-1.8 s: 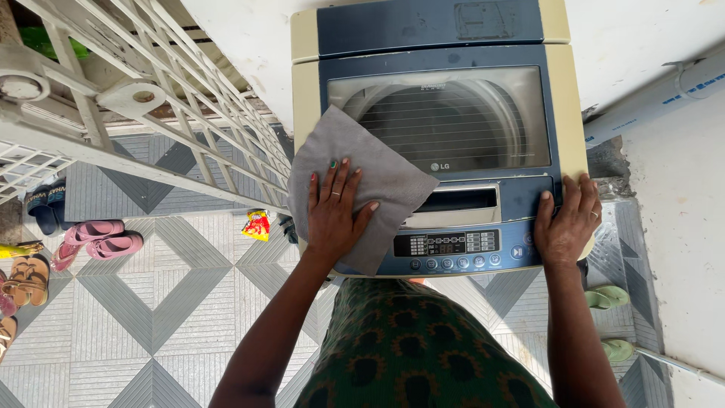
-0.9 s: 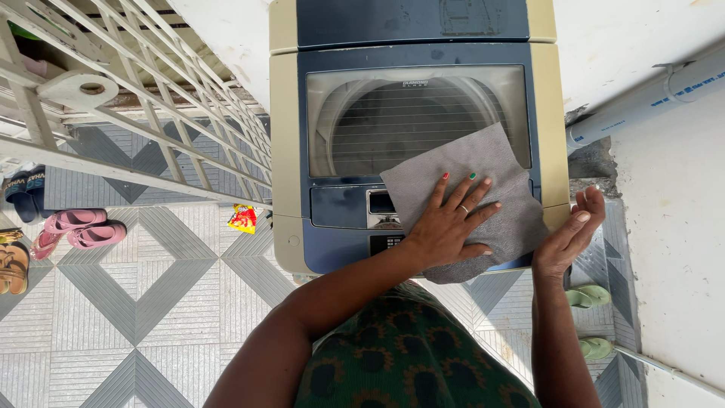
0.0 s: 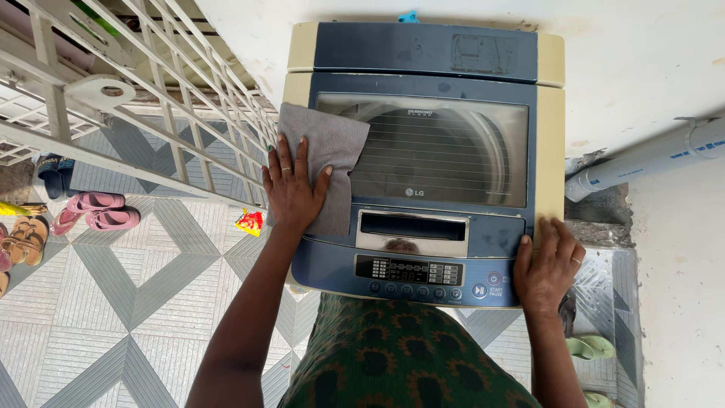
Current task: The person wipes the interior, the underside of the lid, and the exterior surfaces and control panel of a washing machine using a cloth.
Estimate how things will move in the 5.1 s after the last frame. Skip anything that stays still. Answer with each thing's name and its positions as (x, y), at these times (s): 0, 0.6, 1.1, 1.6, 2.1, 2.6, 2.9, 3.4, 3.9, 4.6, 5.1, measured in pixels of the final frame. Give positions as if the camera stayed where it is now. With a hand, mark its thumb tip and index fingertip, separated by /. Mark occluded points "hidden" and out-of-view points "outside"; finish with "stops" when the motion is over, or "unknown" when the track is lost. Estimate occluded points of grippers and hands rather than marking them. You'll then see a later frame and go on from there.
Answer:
grey cleaning cloth: (319, 168) (312, 113) (509, 89) (388, 81) (355, 141) (477, 176) (392, 180) (457, 172) (393, 147) (397, 186) (397, 198)
left hand: (328, 169)/(302, 139) (322, 104)/(284, 85) (548, 109)/(540, 70) (423, 80)/(404, 49) (393, 138)/(363, 111) (438, 189)/(422, 156) (356, 203)/(339, 175) (421, 207)/(398, 172) (353, 176)/(335, 149) (407, 173)/(401, 144) (406, 196)/(397, 163)
right hand: (529, 236)/(550, 217) (528, 247)/(544, 225) (521, 250)/(538, 231) (526, 249)/(542, 228) (529, 249)/(545, 228) (489, 214)/(497, 195) (371, 218)/(369, 184) (439, 211)/(439, 180) (381, 193)/(376, 161) (407, 192)/(409, 162) (409, 214)/(409, 179)

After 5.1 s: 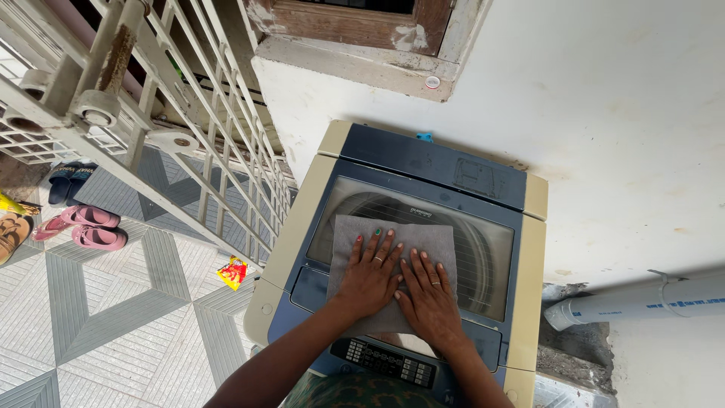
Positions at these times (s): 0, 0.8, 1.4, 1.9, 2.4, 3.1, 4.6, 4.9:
grey cleaning cloth: (392, 275) (378, 264) (439, 286) (370, 268) (428, 304) (374, 292) (406, 251) (370, 253)
left hand: (400, 276)/(399, 244) (387, 266)/(391, 236) (446, 294)/(457, 272) (374, 269)/(381, 241) (433, 314)/(449, 288) (370, 304)/(368, 264) (407, 243)/(415, 217) (356, 250)/(358, 221)
right hand: (399, 294)/(406, 261) (384, 282)/(393, 251) (443, 279)/(458, 261) (367, 259)/(376, 230) (437, 306)/(454, 280) (371, 313)/(390, 277) (410, 247)/(426, 223) (360, 256)/(366, 226)

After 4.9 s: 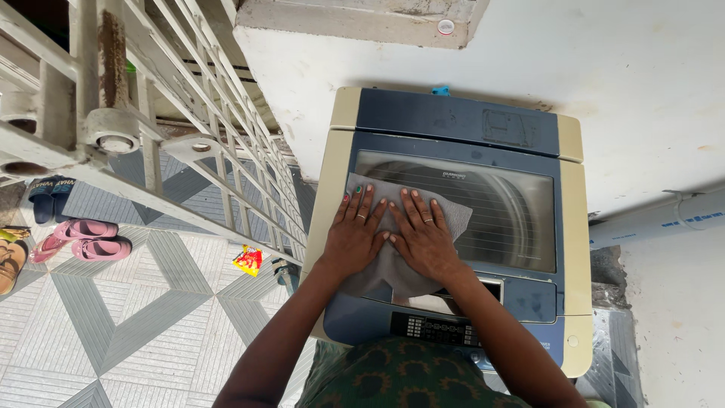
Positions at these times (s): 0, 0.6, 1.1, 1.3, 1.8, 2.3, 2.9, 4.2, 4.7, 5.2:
grey cleaning cloth: (402, 232) (481, 254) (386, 253) (350, 243) (434, 139) (540, 165) (363, 146) (380, 270) (535, 306) (414, 277)
left hand: (387, 232)/(383, 200) (478, 248)/(484, 218) (348, 235)/(344, 212) (331, 248)/(315, 223) (356, 245)/(335, 217) (355, 245)/(334, 218) (358, 244)/(336, 217) (340, 240)/(334, 221) (348, 242)/(333, 222) (414, 282)/(407, 250)
right hand: (392, 237)/(393, 205) (484, 255)/(500, 231) (363, 281)/(356, 248) (333, 274)/(320, 251) (422, 134)/(430, 113) (538, 154)/(555, 136) (328, 165)/(327, 135) (338, 291)/(339, 253) (519, 301)/(536, 276) (434, 270)/(450, 239)

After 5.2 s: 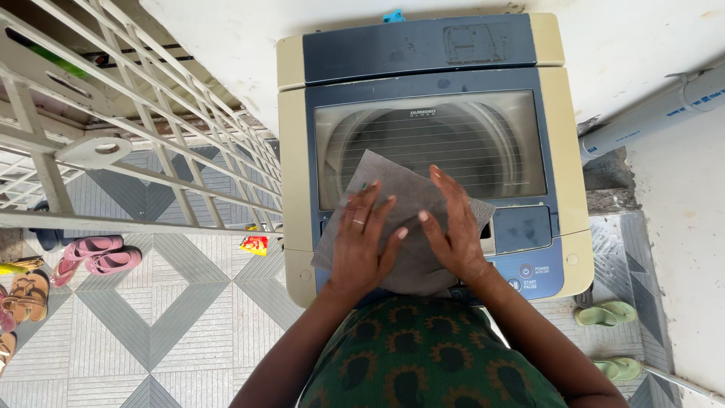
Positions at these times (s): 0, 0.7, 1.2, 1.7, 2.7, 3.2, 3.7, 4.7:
grey cleaning cloth: (401, 227) (370, 222) (367, 215) (397, 222) (398, 222) (345, 229) (482, 214) (440, 222)
left hand: (402, 232)/(389, 200) (396, 238)/(385, 204) (397, 227)/(381, 192) (432, 249)/(422, 210) (430, 253)/(419, 216) (321, 209)/(304, 193) (323, 212)/(301, 194) (320, 216)/(305, 199)
right hand: (420, 215)/(431, 178) (512, 198)/(519, 187) (511, 197)/(519, 187) (397, 227)/(393, 220) (417, 222)/(408, 220) (321, 269)/(313, 227) (453, 225)/(457, 195) (415, 246)/(410, 215)

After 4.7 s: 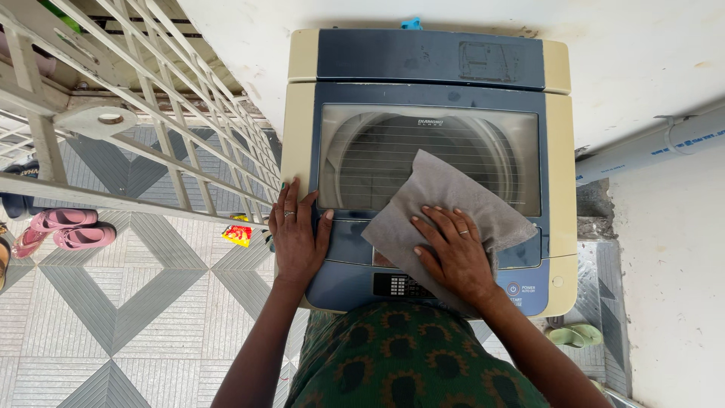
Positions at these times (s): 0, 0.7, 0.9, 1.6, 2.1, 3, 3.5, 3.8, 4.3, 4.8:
grey cleaning cloth: (445, 229) (411, 243) (377, 233) (346, 197) (373, 84) (345, 145) (356, 252) (361, 208) (434, 251) (502, 244)
left hand: (329, 211)/(315, 193) (433, 256)/(426, 218) (396, 240)/(379, 202) (366, 209)/(341, 172) (403, 71)/(373, 46) (361, 151)/(345, 118) (380, 271)/(364, 232) (386, 221)/(368, 186) outside outside/(589, 389)
right hand: (418, 250)/(416, 219) (392, 275)/(386, 240) (485, 240)/(481, 231) (538, 219)/(546, 210) (531, 224)/(543, 207) (538, 223)/(547, 214) (541, 224)/(547, 215) (536, 222)/(545, 213) (378, 264)/(377, 228) (454, 238)/(452, 210)

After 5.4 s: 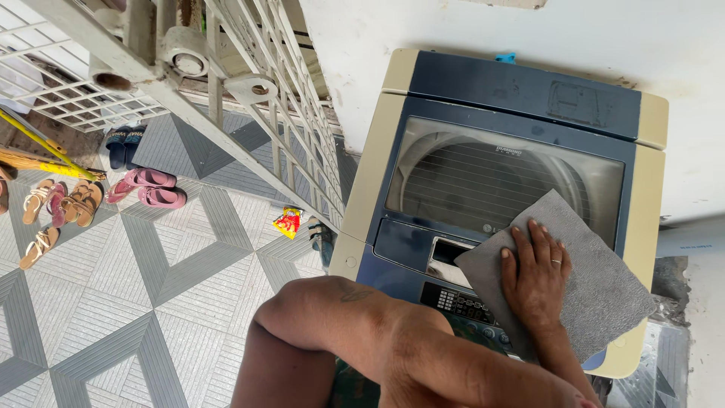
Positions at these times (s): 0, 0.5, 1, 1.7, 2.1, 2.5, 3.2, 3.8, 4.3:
grey cleaning cloth: (553, 280) (441, 231) (558, 291) (429, 253) (497, 272) (569, 294) (475, 248) (534, 284) (443, 256)
left hand: outside/(633, 395) outside/(596, 406) (427, 232)/(418, 194) (390, 239)/(382, 207) (390, 237)/(381, 210) (397, 238)/(388, 213) (357, 216)/(347, 193) (385, 224)/(377, 201) (380, 217)/(376, 199)
right hand: (506, 251)/(517, 229) (380, 241)/(383, 209) (508, 266)/(524, 238) (374, 263)/(371, 228) (435, 270)/(441, 238) (530, 277)/(547, 252) (421, 258)/(425, 225) (482, 280)/(497, 251) (421, 267)/(439, 244)

